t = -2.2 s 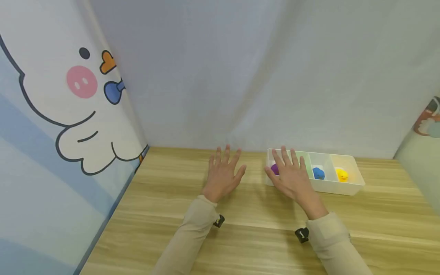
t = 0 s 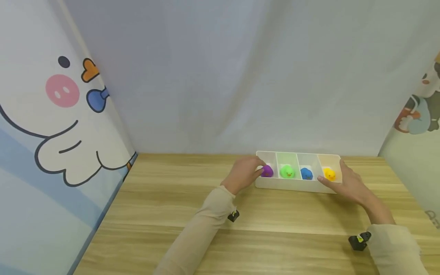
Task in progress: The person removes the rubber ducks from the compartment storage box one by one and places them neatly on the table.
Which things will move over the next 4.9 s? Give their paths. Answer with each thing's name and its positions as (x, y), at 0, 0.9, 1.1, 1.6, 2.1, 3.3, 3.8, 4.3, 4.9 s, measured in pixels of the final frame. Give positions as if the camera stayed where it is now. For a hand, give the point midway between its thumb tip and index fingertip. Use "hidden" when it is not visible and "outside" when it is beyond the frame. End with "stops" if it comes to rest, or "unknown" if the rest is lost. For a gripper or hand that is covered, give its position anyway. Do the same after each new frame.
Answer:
purple rubber duck: (267, 171) (269, 175) (269, 175) (269, 173) (263, 166) (224, 161) (218, 168) (217, 173) (217, 175)
left hand: (259, 167) (263, 172) (263, 173) (265, 170) (260, 164) (223, 159) (218, 165) (216, 170) (216, 171)

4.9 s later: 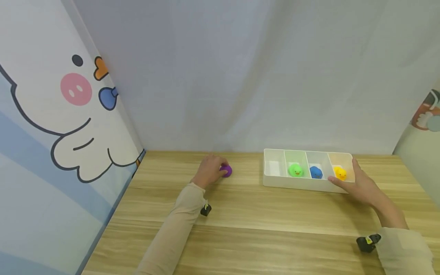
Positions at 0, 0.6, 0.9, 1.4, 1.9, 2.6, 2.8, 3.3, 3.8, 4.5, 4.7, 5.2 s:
left hand: (225, 167) (232, 161) (243, 158) (261, 156) (277, 161) (286, 164) (289, 166) (291, 170) (291, 171) (287, 163) (284, 157) (288, 161)

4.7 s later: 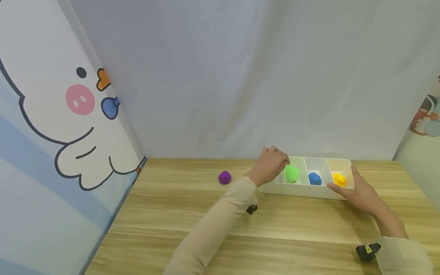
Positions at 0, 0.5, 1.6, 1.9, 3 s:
green rubber duck: (291, 173) (293, 171) (296, 171) (297, 173) (279, 157)
left hand: (283, 163) (287, 166) (289, 168) (289, 168) (274, 155)

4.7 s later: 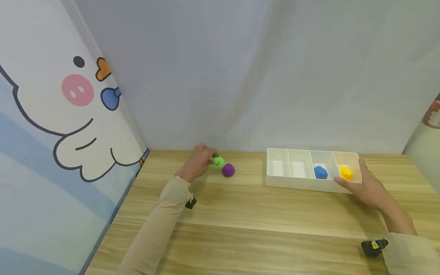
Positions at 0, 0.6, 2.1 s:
green rubber duck: (218, 162) (213, 170) (211, 167)
white four-compartment storage box: (313, 172) (313, 173) (301, 174)
left hand: (215, 159) (211, 165) (254, 154)
right hand: (336, 164) (337, 164) (324, 164)

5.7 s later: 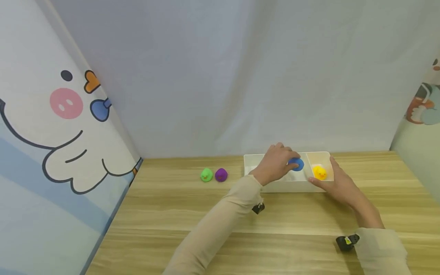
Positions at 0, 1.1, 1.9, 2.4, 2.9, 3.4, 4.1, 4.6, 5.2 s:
blue rubber duck: (296, 164) (262, 162) (231, 164) (214, 165) (198, 167) (191, 172) stops
left hand: (292, 161) (258, 159) (227, 161) (211, 161) (196, 164) (190, 168) (190, 166) (211, 156) (244, 147)

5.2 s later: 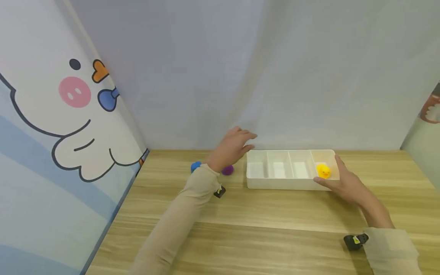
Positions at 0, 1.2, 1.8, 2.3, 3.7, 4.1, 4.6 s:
yellow rubber duck: (323, 171) (323, 171) (323, 171) (329, 171) (330, 164) (321, 160) (303, 157)
left hand: (251, 142) (307, 157) (317, 163) (319, 166) (319, 161) (310, 159) (294, 156)

